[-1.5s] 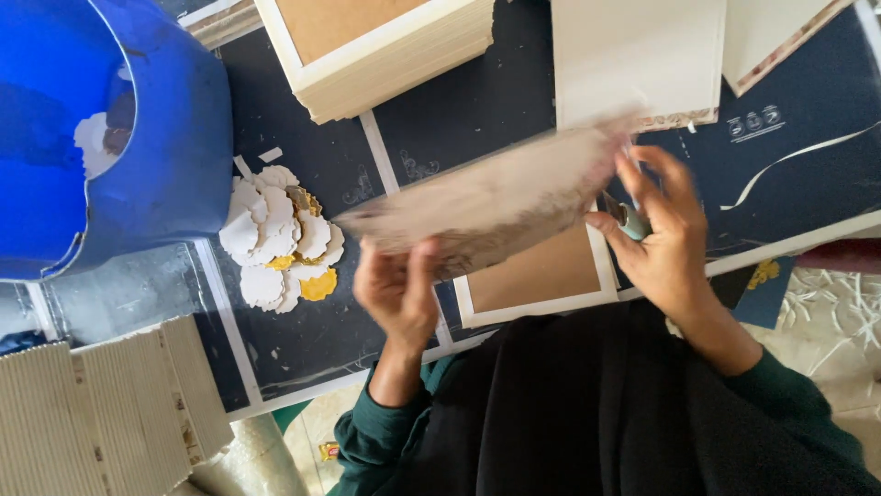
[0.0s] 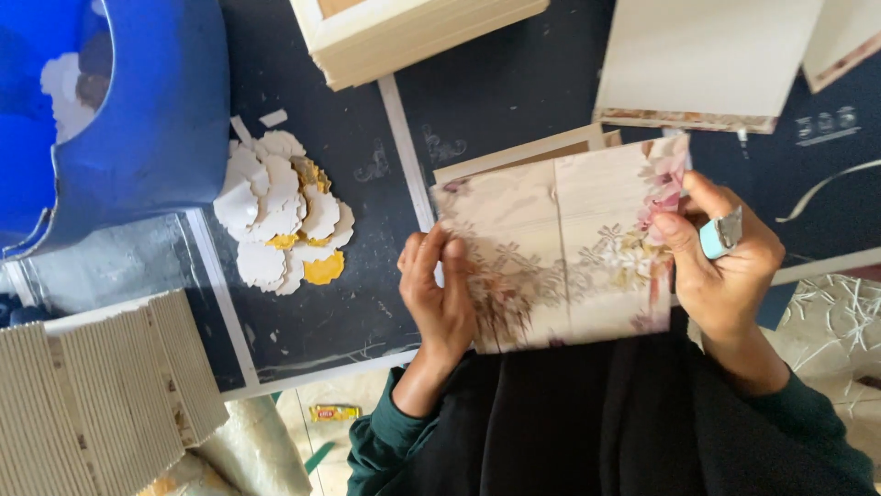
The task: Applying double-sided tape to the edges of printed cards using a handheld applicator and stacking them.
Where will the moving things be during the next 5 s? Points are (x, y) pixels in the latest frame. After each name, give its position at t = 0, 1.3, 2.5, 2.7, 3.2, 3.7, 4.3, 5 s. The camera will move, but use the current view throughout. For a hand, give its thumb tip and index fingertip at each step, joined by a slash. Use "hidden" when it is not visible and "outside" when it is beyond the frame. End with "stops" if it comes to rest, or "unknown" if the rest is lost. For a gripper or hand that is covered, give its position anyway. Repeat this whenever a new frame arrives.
teal utility knife: (719, 234) (636, 181) (868, 41) outside (847, 213) (679, 201) (692, 179) (561, 268)
floral gatefold card: (564, 248) (534, 209) (565, 238) (565, 238) hidden hidden hidden hidden
floral gatefold card: (702, 58) (702, 58) (726, 14) outside (670, 196) (694, 244) (660, 242) (493, 137)
brown board with cream border: (379, 8) (379, 8) outside (513, 142) (526, 254) stops
left hand: (456, 246)/(453, 231) (452, 215)/(433, 182) (403, 59)/(424, 47) (486, 217)/(501, 236) (613, 216)/(594, 134) (622, 226)/(632, 182) (595, 221)/(527, 134) (400, 247)/(411, 169)
right hand: (660, 214)/(685, 177) (598, 176)/(599, 140) (794, 52)/(816, 49) outside (779, 212)/(798, 207) (675, 231)/(689, 155) (688, 215)/(674, 138) (549, 266)/(557, 243)

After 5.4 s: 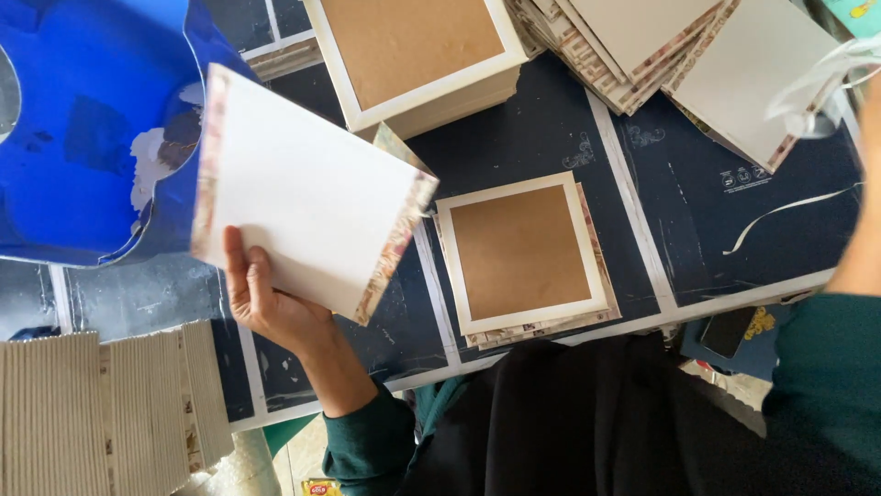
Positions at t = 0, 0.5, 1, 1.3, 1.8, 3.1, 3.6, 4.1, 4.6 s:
teal utility knife: (584, 244) (655, 192) (741, 131) (734, 138) (580, 272) (705, 207) (650, 232) (615, 234) (609, 231)
floral gatefold card: (310, 193) (599, 213) (643, 199) (509, 168) (490, 218) (547, 221) (537, 246) (520, 240) (519, 233)
left hand: (264, 253)/(239, 233) (486, 216)/(491, 203) (556, 275)/(548, 219) (540, 243)/(549, 216) (522, 260)/(531, 247) (452, 282)/(437, 305) (462, 250)/(436, 219) (456, 244)/(444, 221) (454, 245)/(445, 219)

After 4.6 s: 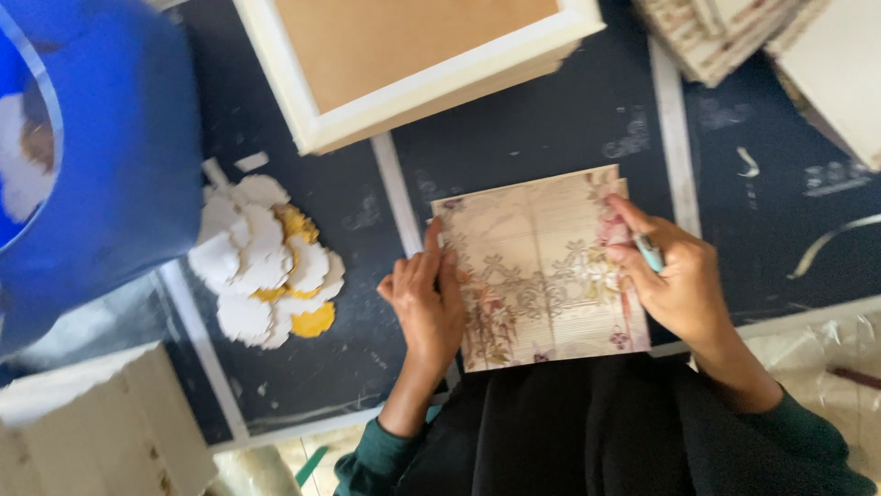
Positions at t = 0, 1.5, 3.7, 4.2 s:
teal utility knife: (648, 251) (819, 121) hidden outside
floral gatefold card: (538, 270) (588, 311) hidden hidden
floral gatefold card: (837, 72) outside (494, 278) (795, 132)
brown board with cream border: (406, 39) (511, 185) hidden (580, 325)
left hand: (450, 257)/(438, 223) (463, 228)/(473, 221) (382, 303)/(356, 239) (530, 254)/(503, 193)
right hand: (611, 249)/(615, 199) (865, 100)/(859, 108) outside outside

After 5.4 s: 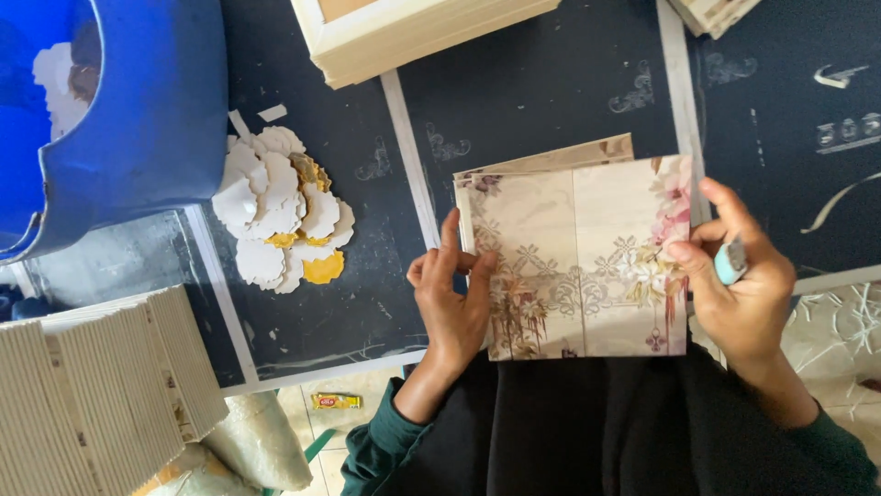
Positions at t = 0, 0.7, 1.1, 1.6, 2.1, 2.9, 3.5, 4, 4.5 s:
teal utility knife: (730, 262) (679, 249) (674, 246) (642, 242) (727, 8) (751, 0) (775, 298) hidden hidden
floral gatefold card: (578, 259) (560, 259) (560, 264) (558, 261) (614, 336) (614, 336) (614, 336) (614, 336) hidden
floral gatefold card: hidden hidden hidden hidden outside outside (756, 188) (813, 365) (546, 240)
brown board with cream border: (379, 8) (379, 8) (379, 8) (379, 8) outside (533, 230) (548, 246) stops
left hand: (492, 258)/(455, 219) (477, 253)/(461, 214) (477, 256)/(457, 215) (480, 242)/(455, 216) (415, 77)/(415, 23) (574, 330)/(558, 303) (600, 157)/(606, 147) (604, 284)/(613, 247) (420, 265)/(397, 203)
right hand: (675, 242)/(704, 191) (644, 238)/(637, 192) (635, 237)/(635, 190) (636, 235)/(623, 200) (664, 44)/outside outside (756, 296)/(777, 238) (756, 249)/(766, 181) (717, 275)/(684, 231)

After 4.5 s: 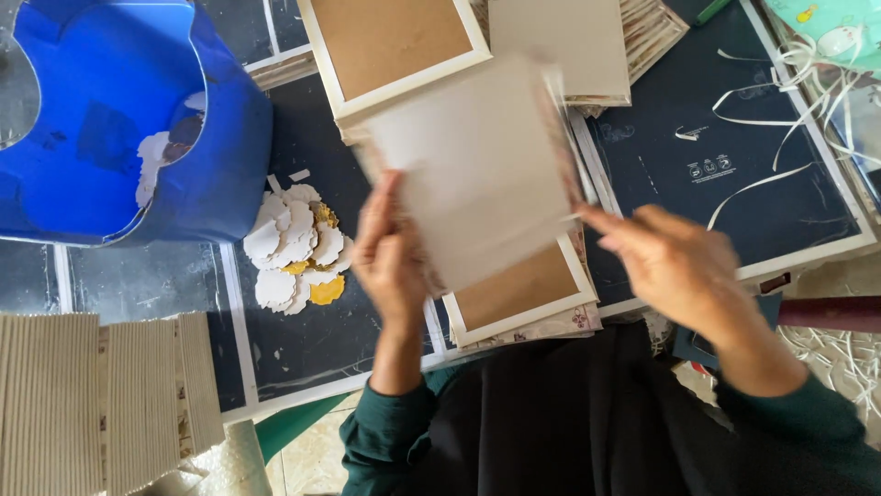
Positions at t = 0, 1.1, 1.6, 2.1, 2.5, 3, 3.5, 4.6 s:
teal utility knife: hidden (751, 187) (704, 235) (630, 270) (618, 257) (613, 259) (585, 263) (620, 304)
floral gatefold card: (468, 172) (660, 123) (576, 239) (540, 295) (535, 288) (527, 294) (526, 290) hidden
floral gatefold card: (562, 39) (562, 39) (562, 39) (562, 39) (562, 39) (562, 39) (562, 39) (527, 254)
left hand: (400, 230)/(384, 181) (473, 204)/(424, 157) (457, 223)/(447, 201) (466, 255)/(451, 234) (459, 250)/(449, 231) (456, 257)/(448, 236) (458, 249)/(452, 236) (455, 247)/(469, 225)
right hand: (615, 237)/(582, 204) (766, 178)/(766, 205) (642, 224)/(649, 221) (598, 262)/(603, 227) (588, 252)/(588, 223) (584, 257)/(583, 225) (592, 268)/(574, 237) (589, 278)/(583, 258)

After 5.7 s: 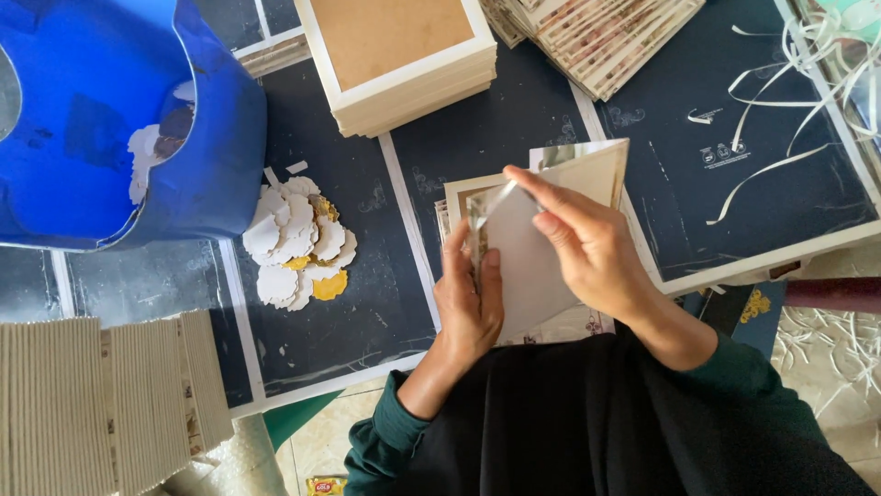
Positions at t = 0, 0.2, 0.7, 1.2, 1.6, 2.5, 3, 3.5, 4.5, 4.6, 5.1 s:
teal utility knife: (540, 208) (525, 232) (721, 116) (669, 168) (812, 38) (765, 146) (770, 191) (742, 243) (613, 232) stops
floral gatefold card: (544, 248) (492, 228) (295, 180) (504, 204) (520, 169) (558, 189) (682, 157) (581, 255) (528, 266) stops
brown board with cream border: (460, 197) (460, 197) (460, 197) (460, 197) (460, 197) (460, 197) (530, 235) (474, 279) hidden hidden hidden
left hand: (491, 256)/(466, 216) (432, 246)/(414, 205) (253, 265)/(208, 241) (412, 233)/(396, 187) (428, 190)/(418, 147) (462, 189)/(464, 150) (535, 209)/(495, 138) (470, 231)/(457, 194) (445, 242)/(437, 225) stops
right hand: (538, 218)/(510, 174) (541, 236)/(502, 211) (756, 147)/(731, 117) (653, 135)/(653, 92) (779, 40)/(808, 40) (701, 117)/(714, 105) (779, 157)/(770, 171) (677, 233)/(692, 197) (579, 233)/(581, 201) stops

